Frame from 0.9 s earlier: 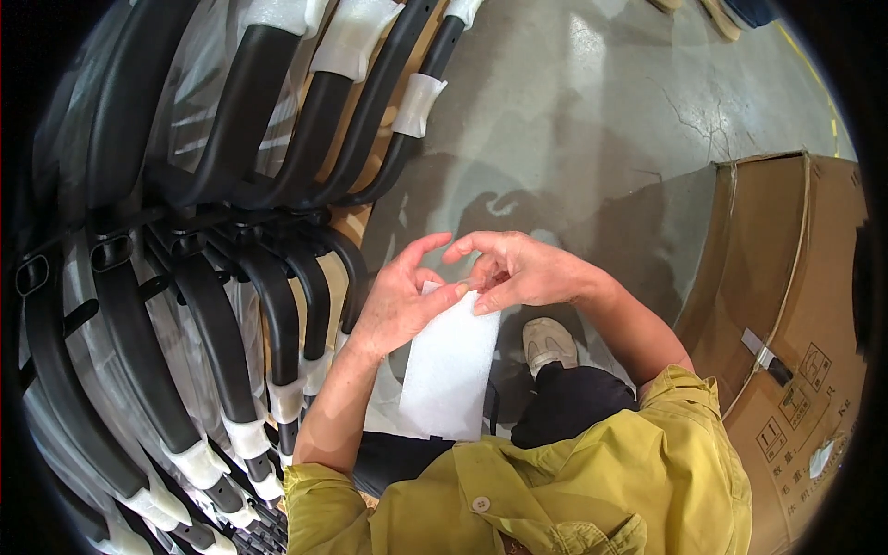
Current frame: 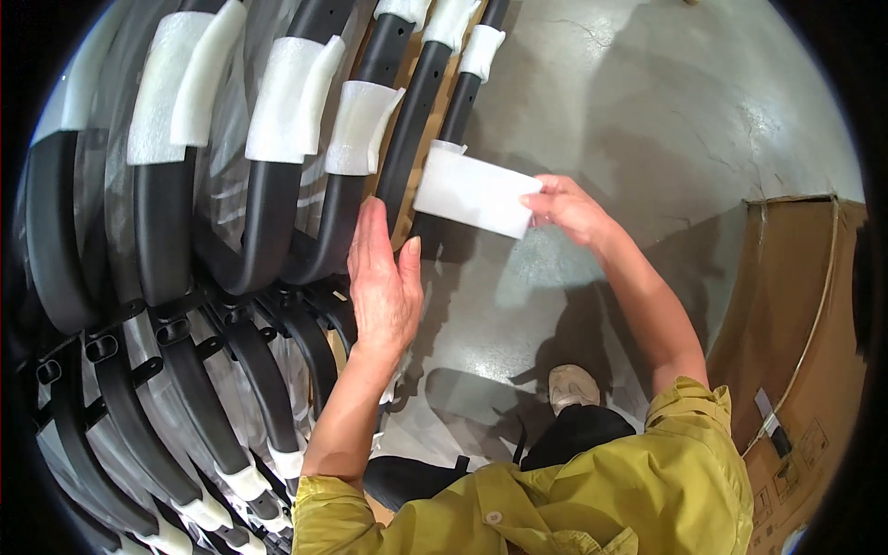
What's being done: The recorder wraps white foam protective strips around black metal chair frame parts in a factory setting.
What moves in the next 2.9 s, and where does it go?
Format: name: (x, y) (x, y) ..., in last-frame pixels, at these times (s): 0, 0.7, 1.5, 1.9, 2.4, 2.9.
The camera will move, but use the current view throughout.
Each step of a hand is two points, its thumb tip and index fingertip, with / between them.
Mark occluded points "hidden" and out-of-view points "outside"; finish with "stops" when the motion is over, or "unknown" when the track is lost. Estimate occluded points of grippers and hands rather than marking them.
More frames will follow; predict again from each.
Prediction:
white foam strip: (476, 194) (429, 185) (412, 168) (418, 168) (412, 163) (406, 154)
left hand: (412, 241)/(376, 205) (385, 192)/(371, 186) (422, 195)/(420, 177) (415, 189)/(392, 160) (411, 184)/(385, 162) (431, 190)/(392, 159)
right hand: (522, 199)/(516, 199) (449, 181)/(447, 183) (440, 180)/(442, 186) (440, 184)/(460, 199) (432, 181)/(452, 197) (395, 164)/(413, 183)

